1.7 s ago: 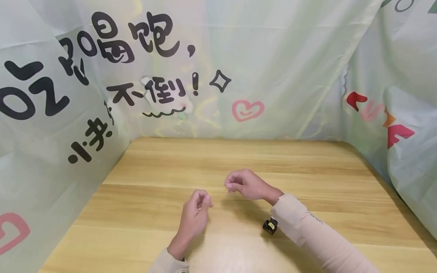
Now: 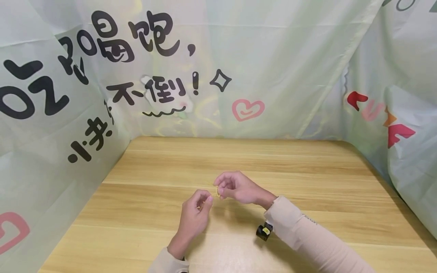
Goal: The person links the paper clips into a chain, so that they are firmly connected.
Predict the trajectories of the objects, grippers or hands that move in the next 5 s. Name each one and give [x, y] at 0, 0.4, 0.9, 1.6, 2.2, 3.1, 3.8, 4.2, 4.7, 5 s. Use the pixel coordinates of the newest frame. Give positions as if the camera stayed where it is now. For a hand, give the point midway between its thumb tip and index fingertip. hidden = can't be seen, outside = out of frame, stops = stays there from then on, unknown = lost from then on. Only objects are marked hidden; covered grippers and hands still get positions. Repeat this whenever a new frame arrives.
yellow rubber band chain: [210, 201] [210, 199] [209, 198] [213, 199] [215, 201] [214, 212] stops
right hand: [220, 190] [219, 192] [220, 195] [218, 185] [216, 192] [229, 176] [237, 183] [237, 187] [242, 189] [246, 189]

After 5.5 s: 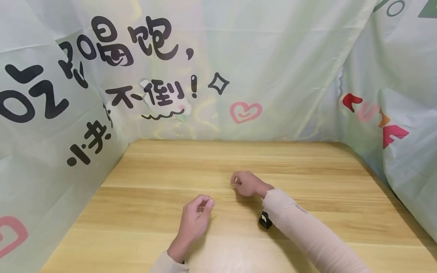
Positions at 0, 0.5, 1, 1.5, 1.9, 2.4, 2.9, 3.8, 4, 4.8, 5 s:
right hand: [238, 186] [238, 187] [236, 184] [235, 179] [236, 178] [235, 180] [238, 180] [234, 180] stops

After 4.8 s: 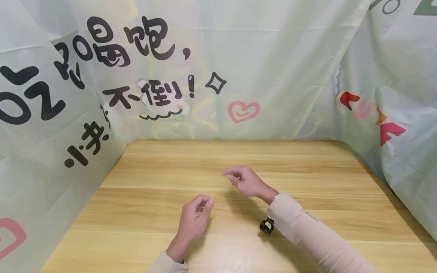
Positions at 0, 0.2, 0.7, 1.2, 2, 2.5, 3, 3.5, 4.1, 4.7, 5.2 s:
yellow rubber band: [227, 180] [227, 180] [224, 184] [222, 188] [215, 191] [213, 192] [214, 194] stops
right hand: [229, 178] [230, 180] [226, 186] [222, 191] [217, 195] [216, 196] [215, 196] [216, 193] [216, 193] [217, 196] [221, 184]

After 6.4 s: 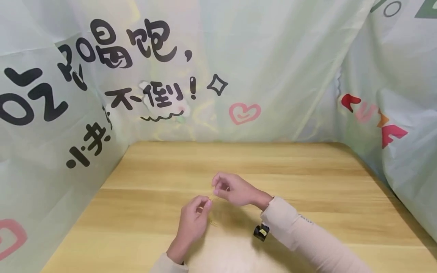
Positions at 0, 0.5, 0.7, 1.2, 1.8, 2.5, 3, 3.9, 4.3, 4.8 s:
yellow rubber band: hidden hidden hidden hidden [237, 181] [228, 184] hidden hidden [239, 173] [240, 176]
right hand: [216, 192] [230, 182] [235, 179] [240, 174] [239, 176] [232, 182] [235, 184] [238, 180] [242, 181] [242, 177]

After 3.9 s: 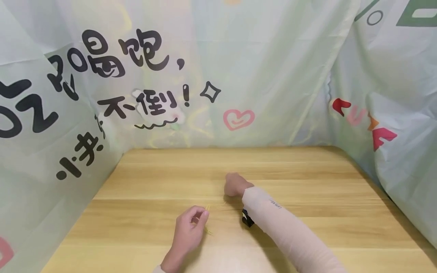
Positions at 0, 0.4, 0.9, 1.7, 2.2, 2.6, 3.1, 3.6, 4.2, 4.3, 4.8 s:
yellow rubber band: hidden [234, 179] [235, 182] [227, 187] [224, 191] [220, 190] [217, 193] [213, 196] [208, 201] stops
right hand: [233, 186] [237, 187] [237, 183] [231, 191] [228, 192] [221, 189] [219, 195] [215, 199] [210, 203] stops

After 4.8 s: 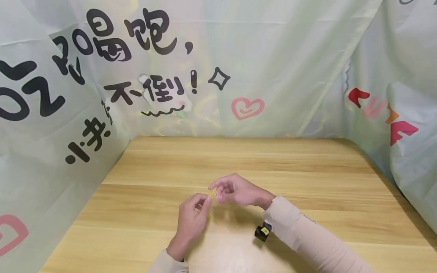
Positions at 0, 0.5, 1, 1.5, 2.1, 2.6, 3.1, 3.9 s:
right hand: [217, 195] [220, 193] [222, 188] [218, 194] [219, 185] [232, 169] [243, 170] [245, 179]

